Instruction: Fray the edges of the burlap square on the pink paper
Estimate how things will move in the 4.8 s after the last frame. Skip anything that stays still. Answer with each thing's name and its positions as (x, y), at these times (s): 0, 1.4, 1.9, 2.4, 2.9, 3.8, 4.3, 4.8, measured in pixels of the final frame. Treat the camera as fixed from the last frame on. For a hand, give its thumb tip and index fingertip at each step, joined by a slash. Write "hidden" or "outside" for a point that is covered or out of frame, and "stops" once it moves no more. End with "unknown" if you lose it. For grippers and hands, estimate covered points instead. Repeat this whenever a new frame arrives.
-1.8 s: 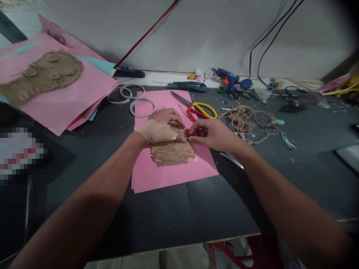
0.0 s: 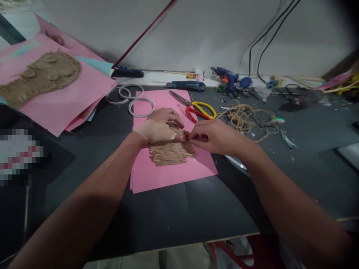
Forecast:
left hand: (183, 141)/(182, 130) (183, 141)/(181, 130) (184, 141)/(181, 130) (183, 141)/(181, 130) (183, 141)/(182, 129) (182, 139)/(181, 130) (180, 138)/(180, 131) (177, 136)/(179, 129)
right hand: (192, 142)/(191, 144) (187, 141)/(192, 138) (191, 141)/(192, 137) (189, 140)/(190, 133) (187, 144)/(189, 136) (183, 148)/(190, 141) (173, 149)/(182, 137) (166, 148)/(175, 117)

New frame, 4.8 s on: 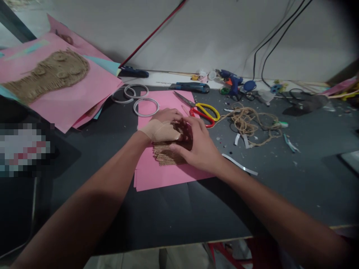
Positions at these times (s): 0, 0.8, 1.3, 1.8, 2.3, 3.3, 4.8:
left hand: (181, 137)/(183, 130) (184, 129)/(183, 125) stops
right hand: (170, 148)/(180, 117) (146, 197)/(156, 154) (148, 194)/(158, 154) (189, 153)/(192, 148) (188, 155)/(192, 150) (188, 155)/(193, 150) (193, 158)/(195, 150)

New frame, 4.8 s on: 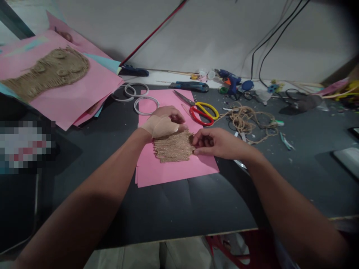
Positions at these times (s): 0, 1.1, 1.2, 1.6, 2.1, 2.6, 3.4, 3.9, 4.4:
left hand: (184, 128)/(184, 124) (184, 127)/(183, 126) (184, 126)/(184, 124) (179, 118)/(178, 115) (177, 108)/(174, 108) (170, 103)/(168, 103) (164, 111)/(163, 110) (151, 119)/(150, 118) (150, 120)/(150, 119)
right hand: (193, 155)/(195, 147) (190, 147)/(195, 144) (192, 142)/(196, 141) (198, 132)/(197, 132) (195, 135)/(189, 132) (197, 135)/(189, 132) (196, 131)/(186, 131) (174, 161)/(168, 136) (159, 188)/(153, 154)

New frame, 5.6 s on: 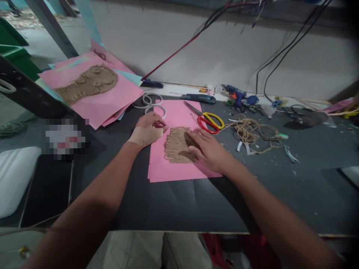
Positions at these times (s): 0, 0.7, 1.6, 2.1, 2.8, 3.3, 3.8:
white tape roll: (155, 112) (155, 112) (155, 112) (170, 112) (187, 132) (187, 130) (185, 130)
left hand: (165, 127)/(165, 127) (166, 128)/(165, 128) (161, 125)/(161, 126) (170, 130)/(173, 126) (182, 144)/(185, 144) (187, 146)/(188, 145) (183, 144)/(183, 144)
right hand: (187, 149)/(187, 132) (184, 149)/(186, 133) (185, 148)/(185, 133) (188, 144)/(187, 133) (196, 137)/(190, 132) (195, 136)/(191, 128) (199, 132)/(197, 133)

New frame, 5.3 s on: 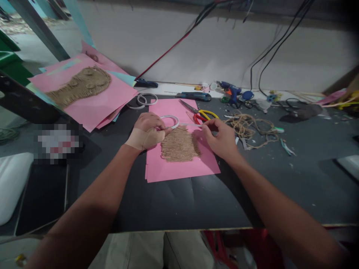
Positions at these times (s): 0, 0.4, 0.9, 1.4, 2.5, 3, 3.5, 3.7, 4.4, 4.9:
white tape roll: (168, 123) (168, 124) (167, 124) (169, 123) (160, 118) (161, 109) (160, 110) (161, 111) stops
scissors with red and yellow handles: (200, 114) (200, 114) (200, 116) (205, 123) (210, 127) (218, 117) (252, 107) (245, 106) (197, 132) (199, 129)
left hand: (171, 129)/(164, 134) (171, 130)/(166, 131) (171, 131)/(170, 133) (171, 130)/(171, 131) (167, 120)/(168, 119) (160, 110)/(159, 112) (160, 111)/(159, 110) (162, 113)/(161, 112) (163, 115)/(163, 114) (165, 116)/(164, 115)
right hand: (203, 126)/(203, 128) (211, 120)/(210, 122) (206, 125)/(211, 126) (213, 131)/(215, 130) (218, 134)/(220, 133) (212, 119)/(219, 126) (232, 110)/(229, 115) (228, 108)/(224, 117) (220, 125)/(198, 150) (219, 123)/(203, 144)

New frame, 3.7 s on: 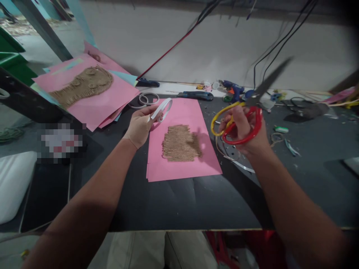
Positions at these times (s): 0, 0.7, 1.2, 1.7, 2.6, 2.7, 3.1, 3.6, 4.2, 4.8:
scissors with red and yellow handles: (250, 105) (200, 132) (202, 128) (200, 132) (201, 129) (203, 127) (204, 127) (202, 129) (202, 130) (204, 127)
left hand: (164, 112)/(163, 111) (165, 114)/(165, 113) (167, 115)/(166, 114) (168, 115)/(166, 113) (168, 117)/(167, 114) (168, 118)/(167, 115) (170, 118)/(167, 116) (169, 118)/(167, 117) (170, 118)/(166, 118) (163, 114)/(163, 112)
right hand: (232, 107)/(227, 117) (224, 124)/(201, 149) (222, 122)/(206, 144) (225, 123)/(207, 147) (221, 122)/(204, 145) (221, 120)/(203, 144) (217, 121)/(207, 143) (208, 126)/(204, 149) (205, 129)/(206, 153) (208, 125)/(204, 148)

